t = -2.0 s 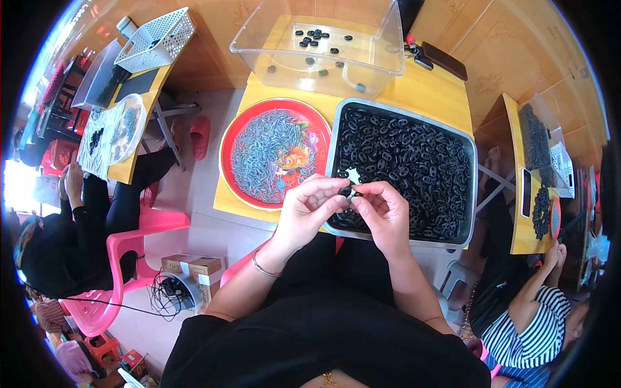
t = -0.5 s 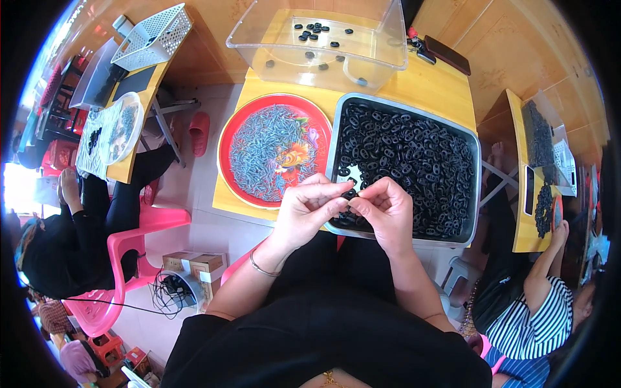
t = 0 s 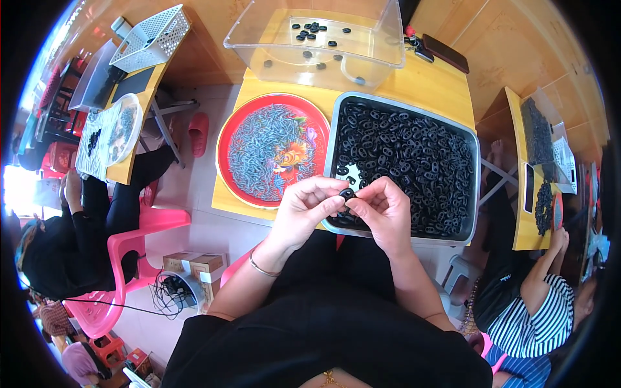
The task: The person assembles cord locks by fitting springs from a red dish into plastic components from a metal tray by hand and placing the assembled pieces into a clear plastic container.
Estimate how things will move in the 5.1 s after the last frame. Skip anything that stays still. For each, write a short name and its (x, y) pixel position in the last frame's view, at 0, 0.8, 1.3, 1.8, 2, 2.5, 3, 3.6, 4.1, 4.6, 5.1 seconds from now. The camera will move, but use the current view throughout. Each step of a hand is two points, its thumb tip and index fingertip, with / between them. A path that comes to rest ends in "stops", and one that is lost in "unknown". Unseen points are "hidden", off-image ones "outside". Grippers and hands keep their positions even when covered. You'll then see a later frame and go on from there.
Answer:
black plastic cord lock housing: (347, 195) (348, 203) (353, 206) (352, 204) (354, 208) (343, 54) hidden hidden hidden hidden hidden
left hand: (342, 198)/(347, 181) (341, 199)/(340, 179) (342, 202)/(342, 178) (343, 201)/(342, 181) (344, 205)/(345, 187) (337, 56)/(332, 54) (312, 135)/(310, 129) (287, 160)/(296, 152) (280, 167)/(287, 157) (284, 163)/(285, 158) (281, 164)/(280, 157)
right hand: (354, 200)/(363, 194) (348, 217)/(343, 190) (349, 213)/(346, 197) (351, 212)/(345, 196) (351, 215)/(347, 199) (380, 190)/(377, 176) (380, 188)/(376, 182) (384, 188)/(380, 182) (372, 187)/(370, 180) (354, 181)/(352, 175) (355, 184)/(354, 174)

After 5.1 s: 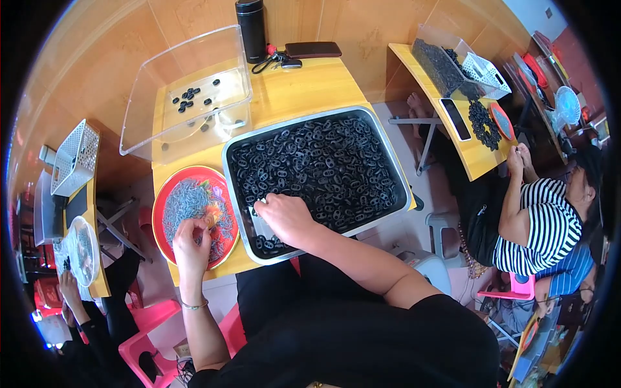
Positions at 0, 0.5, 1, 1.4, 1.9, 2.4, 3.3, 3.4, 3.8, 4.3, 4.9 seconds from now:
black plastic cord lock insert: hidden hidden hidden (265, 226) (270, 213) (266, 218) (266, 213) (262, 213) stops
small metal spring: hidden hidden (211, 223) (206, 224) (249, 216) (261, 214) (258, 213) (258, 213) (263, 215) (262, 217) (260, 220)
left hand: (207, 229)/(203, 224) (203, 233)/(201, 232) (207, 226)/(207, 221) (205, 224)/(203, 222) (246, 220)/(249, 211) (257, 215)/(262, 209) (258, 212)/(259, 207) (254, 216)/(255, 210) (256, 216)/(249, 205) (260, 222)/(250, 205) (255, 222)/(257, 218)
right hand: (275, 215)/(269, 207) (264, 226)/(264, 221) (274, 227)/(273, 221) (272, 221)/(271, 215) (274, 212)/(269, 206) (273, 211)/(270, 208) (275, 209)/(270, 203) (271, 208)/(265, 202) (273, 211)/(268, 201) (274, 215)/(268, 208) (272, 216)/(266, 208)

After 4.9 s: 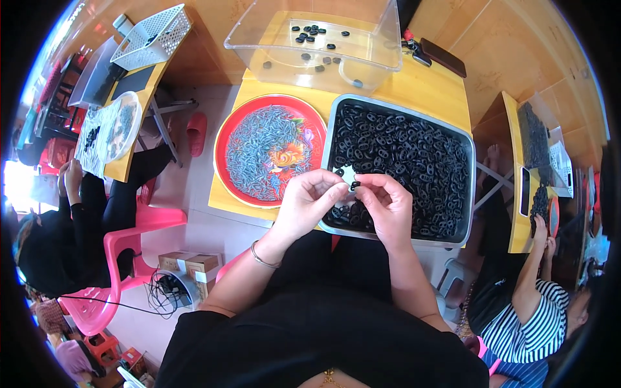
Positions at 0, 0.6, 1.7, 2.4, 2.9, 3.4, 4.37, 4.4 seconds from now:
black plastic cord lock insert: (354, 185) (361, 185) (364, 185) (374, 185) (371, 182) (366, 185) (359, 186) (359, 186)
left hand: (345, 185)/(347, 182) (322, 166)/(319, 156) (343, 182)/(342, 179) (357, 188)/(357, 181) (346, 181)/(354, 173) (342, 182)/(349, 168) (344, 188)/(348, 171) (344, 188)/(348, 171)
right hand: (363, 188)/(362, 177) (367, 189)/(365, 180) (372, 185)/(371, 175) (379, 187)/(380, 177) (381, 183)/(380, 175) (373, 189)/(372, 180) (364, 189)/(365, 181) (364, 189)/(366, 181)

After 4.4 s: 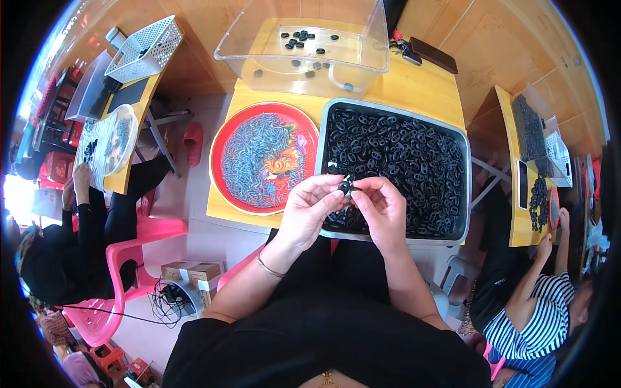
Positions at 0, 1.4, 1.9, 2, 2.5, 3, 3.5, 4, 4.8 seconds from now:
black plastic cord lock housing: (344, 187) (353, 192) (351, 200) (352, 202) (366, 193) hidden hidden hidden hidden
left hand: (338, 192)/(341, 174) (348, 199)/(350, 182) (342, 199)/(344, 185) (343, 200)/(342, 186) (357, 187)/(353, 167) (307, 52)/(307, 49) (288, 160)/(288, 157) (284, 161)/(286, 155) (283, 170)/(286, 160)
right hand: (357, 192)/(359, 184) (362, 194)/(365, 189) (358, 205)/(352, 190) (354, 208)/(349, 195) (365, 202)/(366, 169) (378, 186)/(374, 175) (346, 179)/(341, 168) (344, 180)/(341, 176) (350, 158)/(345, 151)

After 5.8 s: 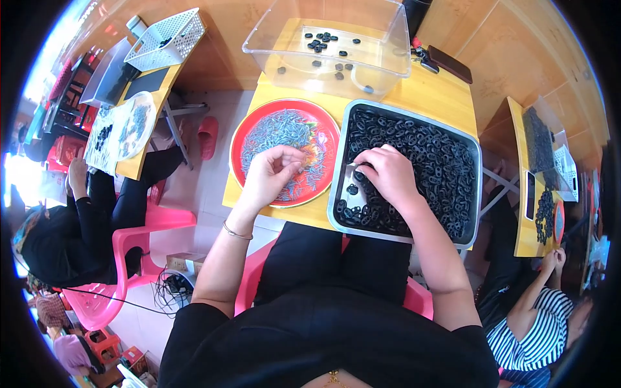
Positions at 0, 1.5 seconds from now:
black plastic cord lock insert: (355, 166) (379, 180)
small metal spring: (302, 160) (375, 183)
left hand: (302, 162)/(303, 157) (371, 182)/(370, 170)
right hand: (367, 166)/(366, 161) (389, 184)/(388, 176)

